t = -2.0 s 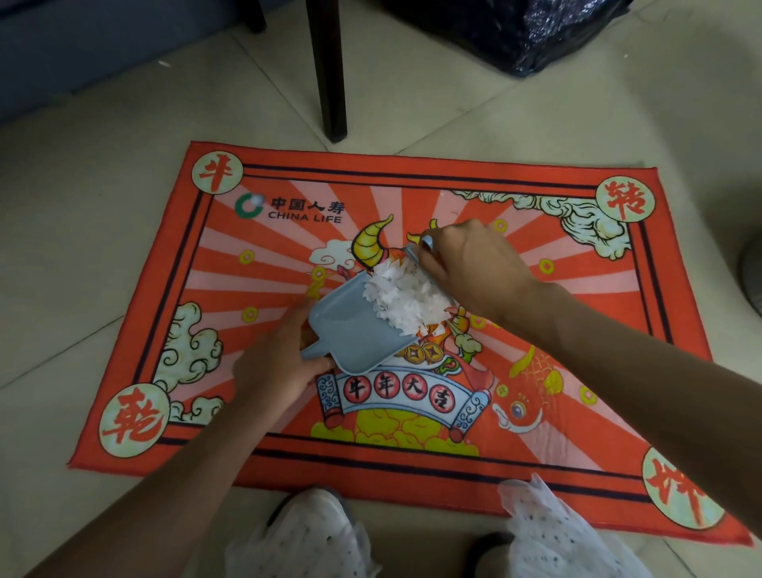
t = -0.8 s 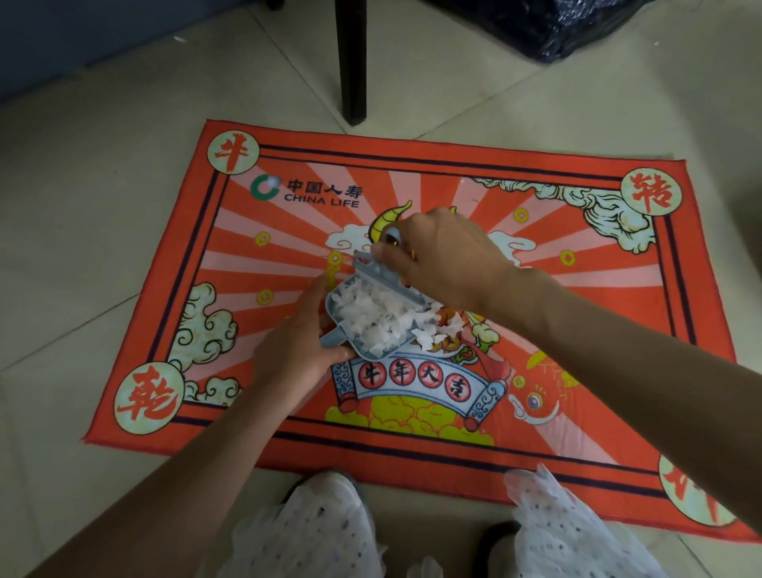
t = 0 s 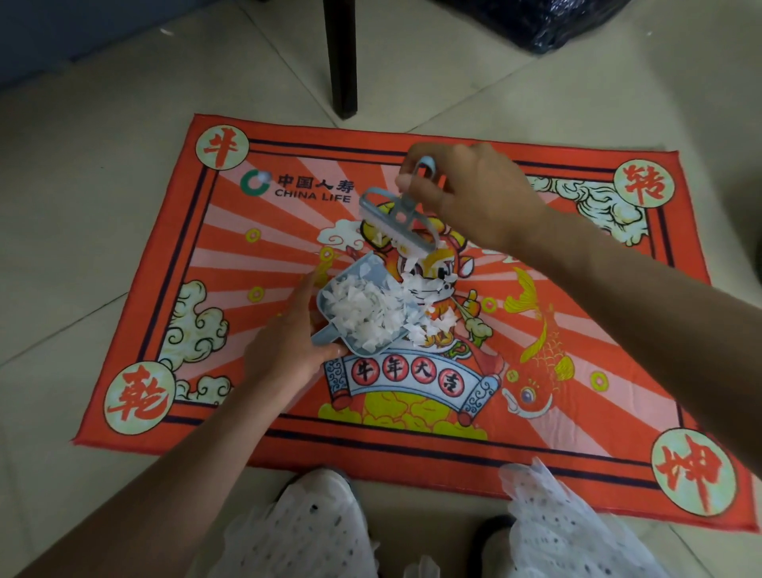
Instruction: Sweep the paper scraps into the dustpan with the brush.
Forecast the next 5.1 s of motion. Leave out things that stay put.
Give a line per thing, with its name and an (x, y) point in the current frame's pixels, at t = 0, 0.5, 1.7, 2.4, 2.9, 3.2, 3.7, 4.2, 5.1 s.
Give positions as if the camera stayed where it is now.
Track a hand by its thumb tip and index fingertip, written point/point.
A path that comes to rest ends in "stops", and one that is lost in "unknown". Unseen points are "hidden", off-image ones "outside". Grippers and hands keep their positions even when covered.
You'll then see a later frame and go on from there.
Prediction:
small blue hand brush: (401, 217) (380, 219) (425, 212) (430, 245) (411, 244) (458, 216) (433, 245) (426, 242) (432, 248)
pile of white paper scraps: (371, 311) (371, 311) (371, 311) (380, 303) (376, 302) (373, 306) (375, 306) (377, 304) (370, 295)
left hand: (344, 347)/(313, 268) (340, 346)/(311, 274) (341, 337)/(321, 271) (354, 333)/(332, 266) (355, 340)/(336, 272) (346, 339)/(332, 272) (351, 341)/(337, 279) (354, 343)/(334, 277) (345, 328)/(318, 265)
right hand: (398, 169)/(409, 178) (372, 199)/(379, 194) (415, 185)/(415, 171) (417, 209)/(448, 224) (397, 199)/(422, 217) (449, 175)/(465, 180) (424, 213)/(452, 229) (412, 196)/(433, 208) (420, 207)/(441, 217)

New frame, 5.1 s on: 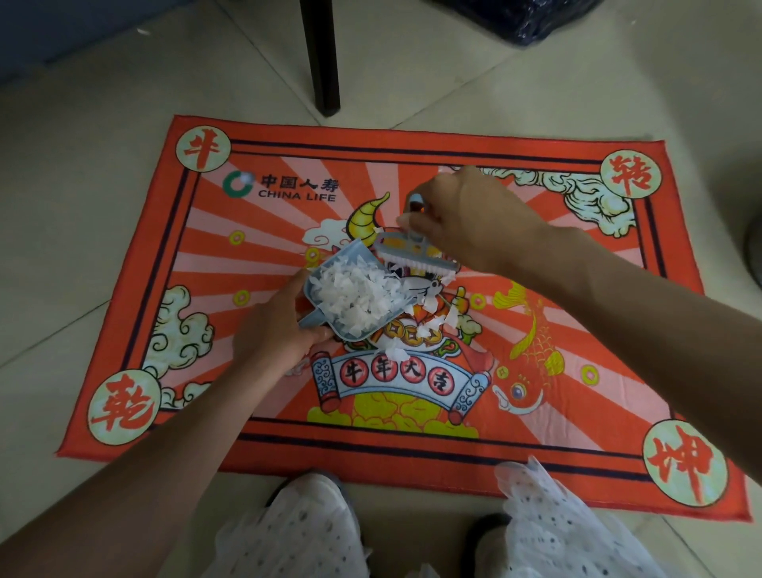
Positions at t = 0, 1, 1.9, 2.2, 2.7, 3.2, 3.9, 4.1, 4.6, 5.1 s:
small blue dustpan: (355, 293) (346, 292) (327, 300) (339, 305) (371, 318) (393, 329) (390, 319) (394, 314) stops
small blue hand brush: (416, 245) (404, 238) (461, 235) (488, 263) (456, 287) (430, 292) (465, 207) (469, 216) (442, 271) (504, 189)
pile of white paper scraps: (358, 294) (350, 294) (329, 301) (339, 307) (373, 318) (395, 330) (390, 319) stops
left hand: (332, 329)/(304, 267) (322, 328)/(295, 265) (271, 288)/(302, 238) (280, 288)/(316, 242) (311, 313)/(339, 259) (346, 345)/(344, 283) (360, 343)/(340, 286) (364, 338)/(339, 280) (371, 334)/(340, 274) (374, 335)/(342, 274)
right hand: (401, 205)/(424, 214) (388, 197)/(414, 204) (450, 193)/(467, 203) (493, 228)/(501, 246) (454, 251)/(467, 269) (422, 256)/(443, 271) (461, 168)/(482, 184) (462, 185)/(475, 188) (435, 236)/(460, 251) (508, 130)/(525, 154)

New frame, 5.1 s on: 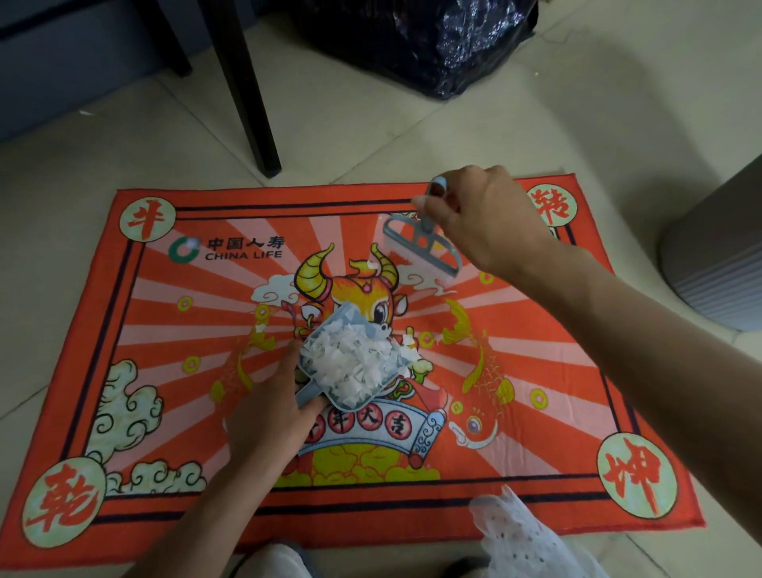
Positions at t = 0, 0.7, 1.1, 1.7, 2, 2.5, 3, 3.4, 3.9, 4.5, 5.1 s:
small blue dustpan: (349, 360) (355, 372) (369, 373) (369, 373) (361, 369) (312, 387) (262, 403) (242, 386) (251, 386) (280, 394) (325, 385)
small blue hand brush: (424, 238) (431, 315) (405, 337) (392, 324) (383, 293) (362, 295) (284, 301) (262, 310) (275, 331) (324, 312) (435, 309)
pile of white paper scraps: (351, 359) (357, 370) (369, 373) (370, 372) (362, 367) (314, 387) (263, 402) (244, 386) (251, 386) (280, 394) (325, 385)
left hand: (327, 386)/(290, 329) (315, 392)/(301, 329) (338, 397)/(316, 334) (339, 401)/(313, 341) (335, 399)/(301, 344) (288, 428)/(257, 372) (243, 446)/(203, 393) (217, 428)/(185, 367) (220, 423)/(189, 358) (244, 418)/(229, 345) (281, 404)/(279, 339)
right hand: (416, 188)/(439, 205) (429, 284)/(451, 306) (398, 302)/(428, 326) (388, 284)/(420, 310) (388, 253)/(413, 281) (362, 265)/(379, 284) (272, 283)/(291, 290) (226, 273)/(257, 272) (245, 292)/(281, 296) (304, 266)/(339, 283) (436, 282)/(454, 299)

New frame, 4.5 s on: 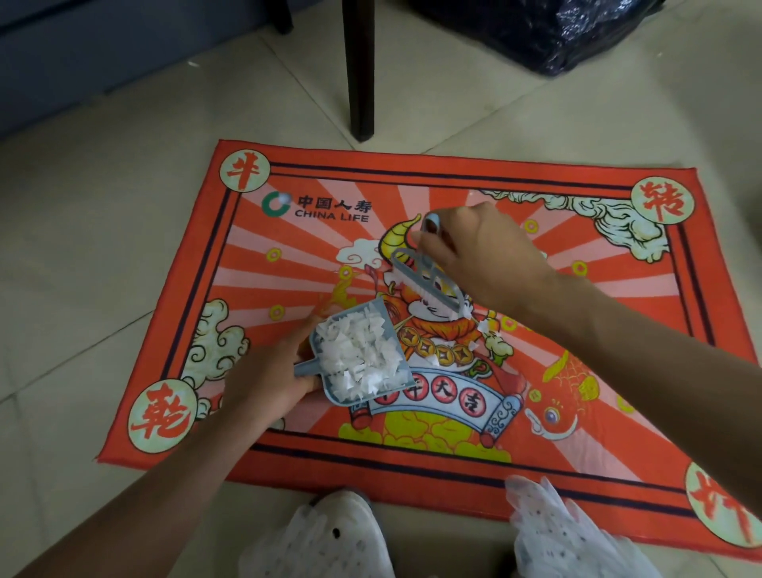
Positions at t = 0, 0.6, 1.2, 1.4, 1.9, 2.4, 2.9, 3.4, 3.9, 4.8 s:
small blue dustpan: (360, 353) (404, 352) (430, 350) (432, 350) (423, 354) (379, 357) (362, 364) (394, 361) (397, 363) (394, 368)
small blue hand brush: (427, 277) (541, 290) (511, 310) (498, 323) (471, 324) (456, 283) (476, 301) (450, 324) (444, 331) (433, 334)
pile of white paper scraps: (360, 353) (404, 352) (429, 350) (431, 351) (419, 355) (377, 356) (359, 365) (392, 363) (395, 365) (392, 370)
left hand: (324, 370)/(319, 298) (360, 363)/(365, 300) (385, 367)/(386, 302) (385, 368)/(388, 304) (392, 384)/(379, 318) (352, 390)/(335, 325) (329, 394)/(316, 326) (357, 385)/(350, 320) (361, 389)/(351, 323) (362, 400)/(347, 329)
right hand: (415, 228)/(448, 250) (549, 262)/(561, 283) (509, 280)/(537, 305) (489, 289)/(514, 313) (466, 282)/(497, 309) (458, 224)/(480, 254) (470, 268)/(499, 291) (447, 288)/(474, 312) (442, 293)/(471, 320) (431, 302)/(449, 322)

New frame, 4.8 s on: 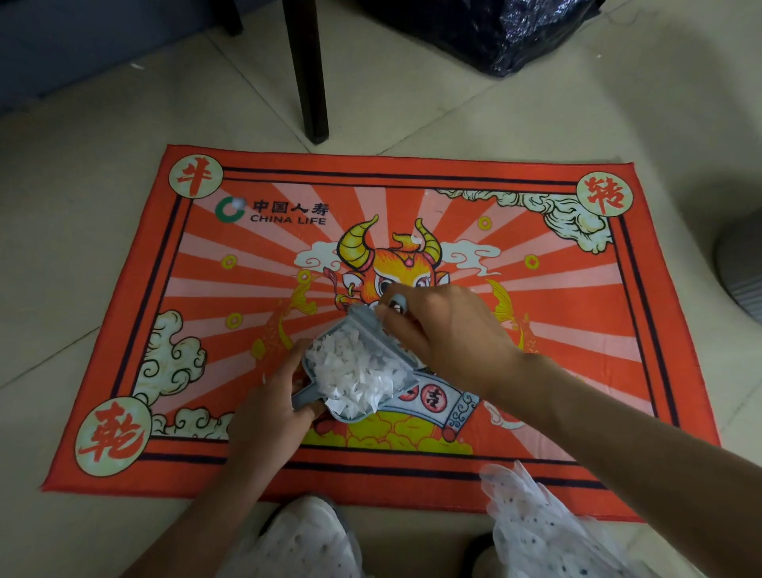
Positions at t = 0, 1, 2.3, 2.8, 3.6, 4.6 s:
small blue dustpan: (356, 369) (339, 375) (358, 379) (354, 383) (365, 388) (357, 389)
small blue hand brush: (383, 334) (425, 315) (424, 344) (427, 352) (417, 363) (409, 373)
pile of white paper scraps: (354, 372) (333, 380) (350, 384) (347, 387) (355, 391) (349, 394)
left hand: (324, 404)/(306, 334) (299, 409)/(298, 337) (311, 407)/(305, 337) (302, 405)/(310, 335) (307, 411)/(315, 339) (309, 423)/(301, 350)
right hand: (378, 302)/(400, 322) (427, 277)/(456, 299) (432, 314)/(445, 336) (434, 314)/(452, 340) (434, 317)/(446, 344) (411, 341)/(432, 362)

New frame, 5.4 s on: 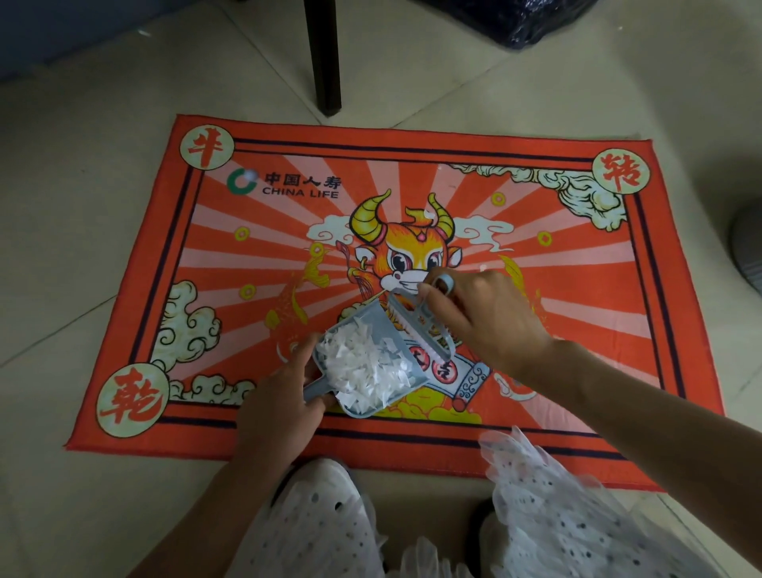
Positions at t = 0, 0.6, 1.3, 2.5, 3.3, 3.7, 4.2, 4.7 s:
small blue dustpan: (368, 360) (368, 363) (389, 338) (404, 262) (406, 259) (404, 262) (404, 262) (421, 249)
small blue hand brush: (420, 323) (408, 333) (434, 307) (465, 193) (457, 217) (461, 216) (454, 216) (471, 201)
pile of white paper scraps: (362, 366) (363, 368) (385, 342) (399, 266) (401, 264) (398, 266) (399, 265) (414, 253)
left hand: (323, 392)/(312, 323) (331, 399)/(313, 328) (357, 373)/(342, 305) (376, 288)/(354, 231) (379, 288)/(357, 232) (376, 290)/(354, 234) (377, 289)/(356, 231) (397, 274)/(371, 220)
right hand: (426, 281)/(449, 307) (404, 301)/(429, 325) (434, 276)/(454, 297) (451, 146)/(480, 167) (449, 171)/(482, 193) (452, 171)/(489, 193) (448, 173)/(476, 195) (466, 152)/(495, 178)

